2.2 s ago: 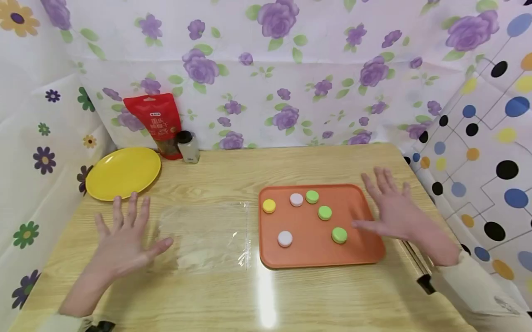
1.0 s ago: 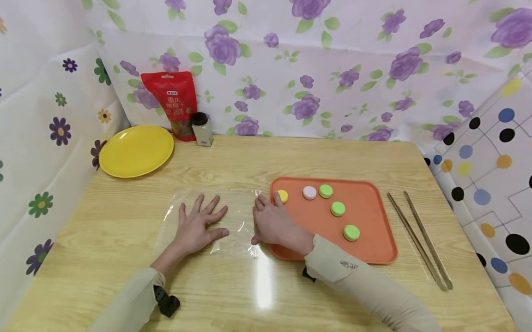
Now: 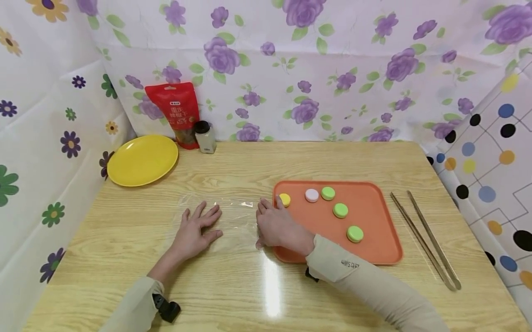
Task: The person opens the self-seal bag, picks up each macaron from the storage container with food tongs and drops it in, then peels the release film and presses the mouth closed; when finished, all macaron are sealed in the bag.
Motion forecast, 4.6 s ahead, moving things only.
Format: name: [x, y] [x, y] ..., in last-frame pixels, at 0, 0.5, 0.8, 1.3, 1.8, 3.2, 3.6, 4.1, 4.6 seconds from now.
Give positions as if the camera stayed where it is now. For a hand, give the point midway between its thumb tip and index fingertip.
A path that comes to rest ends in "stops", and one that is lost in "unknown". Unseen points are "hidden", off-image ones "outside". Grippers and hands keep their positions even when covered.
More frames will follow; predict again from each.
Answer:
metal food tongs: [426, 242] [426, 242] [426, 242] [426, 242] [440, 238] [423, 257] [423, 257] [408, 250] [352, 227]
green macaron: [355, 234] [355, 234] [355, 234] [355, 234] [355, 234] [355, 234] [356, 233] [343, 229] [291, 220]
left hand: [220, 220] [216, 218] [212, 215] [209, 216] [209, 216] [210, 216] [213, 217] [212, 218] [210, 215]
right hand: [253, 226] [254, 228] [273, 216] [420, 215] [417, 222] [399, 250] [396, 249] [379, 243] [330, 225]

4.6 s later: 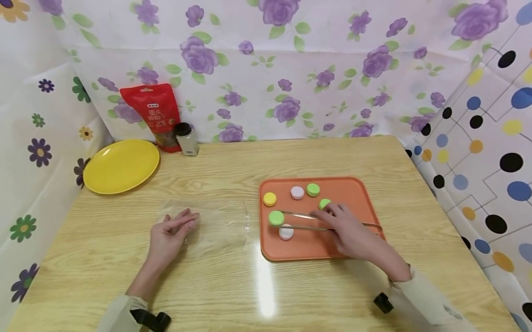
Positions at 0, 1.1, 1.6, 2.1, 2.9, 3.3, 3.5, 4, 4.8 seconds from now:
metal food tongs: [331, 223] [243, 217] [234, 219] [233, 219] [352, 224] [381, 223] [381, 222] [378, 222] [376, 222]
green macaron: [276, 219] [194, 226] [188, 234] [184, 241] stops
right hand: [314, 221] [236, 216] [227, 220] [226, 220] [339, 222] [366, 221] [366, 221] [362, 220] [361, 219]

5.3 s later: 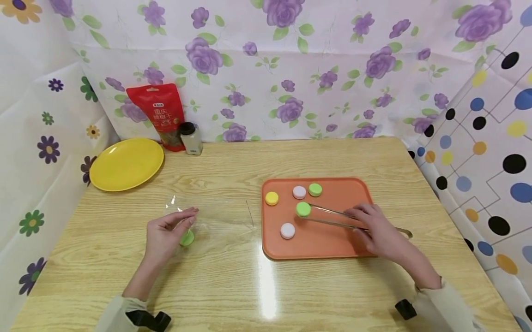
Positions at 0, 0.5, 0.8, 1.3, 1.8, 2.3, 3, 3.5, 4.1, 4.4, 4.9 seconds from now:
metal food tongs: [357, 221] [306, 216] [281, 213] [255, 214] [243, 217] [238, 218] [300, 213] [342, 229] [340, 234] [339, 234] [320, 223]
green macaron: [303, 209] [252, 216] [228, 217] [203, 219] [196, 222] hidden hidden [185, 223] [185, 223] hidden hidden
pale lilac macaron: [288, 231] [288, 231] [288, 231] [288, 231] [288, 231] [288, 231] [288, 231] [288, 231] [288, 230] [287, 229] [268, 220]
right hand: [343, 219] [295, 215] [271, 212] [246, 214] [234, 215] [230, 216] [289, 211] [327, 228] [325, 231] [324, 231] [307, 221]

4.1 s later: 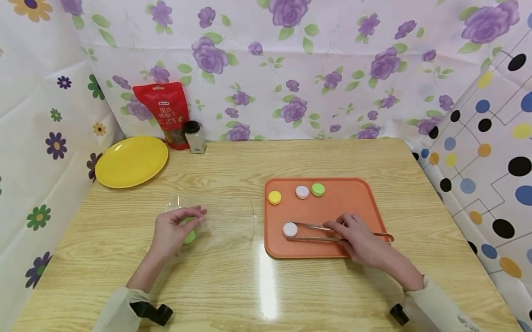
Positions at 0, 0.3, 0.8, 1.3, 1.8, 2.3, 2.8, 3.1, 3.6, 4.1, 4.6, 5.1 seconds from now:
metal food tongs: [343, 234] [342, 234] [322, 223] [284, 216] [257, 214] [249, 213] [250, 213] [271, 215] [342, 208] [372, 207] [368, 205] [366, 204]
pale lilac macaron: [290, 230] [289, 229] [271, 219] [234, 217] [209, 212] [204, 208] stops
right hand: [327, 231] [326, 231] [309, 221] [273, 213] [247, 212] [239, 212] [242, 212] [262, 213] [326, 205] [357, 204] [351, 201] [349, 200]

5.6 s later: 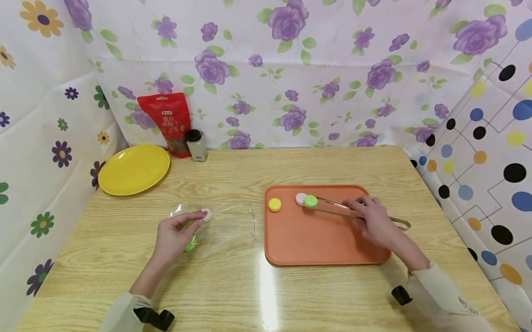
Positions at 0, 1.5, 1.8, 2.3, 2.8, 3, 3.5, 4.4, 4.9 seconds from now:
metal food tongs: [360, 213] [255, 224] [249, 225] [255, 224] [324, 212] [336, 211] [350, 210] [347, 211] [326, 222]
green macaron: [310, 201] [207, 233] [201, 235] stops
pale lilac macaron: [301, 198] [301, 198] [301, 198] [301, 198] [301, 198] [301, 198] [301, 198] [301, 198] [276, 216]
right hand: [342, 209] [245, 223] [241, 222] [246, 222] [308, 209] [322, 209] [336, 208] [332, 209] [312, 220]

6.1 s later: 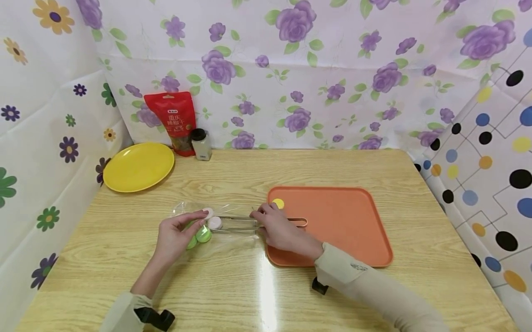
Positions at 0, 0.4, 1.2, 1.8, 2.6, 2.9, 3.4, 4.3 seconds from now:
metal food tongs: [262, 223] [259, 224] [302, 222] [327, 215] [323, 215] [324, 216] [310, 223] [267, 229]
yellow macaron: [278, 203] [278, 203] [278, 203] [278, 203] [278, 205] [277, 207] [261, 219] [218, 237]
right hand: [251, 222] [250, 222] [289, 219] [311, 212] [307, 211] [308, 211] [294, 220] [255, 228]

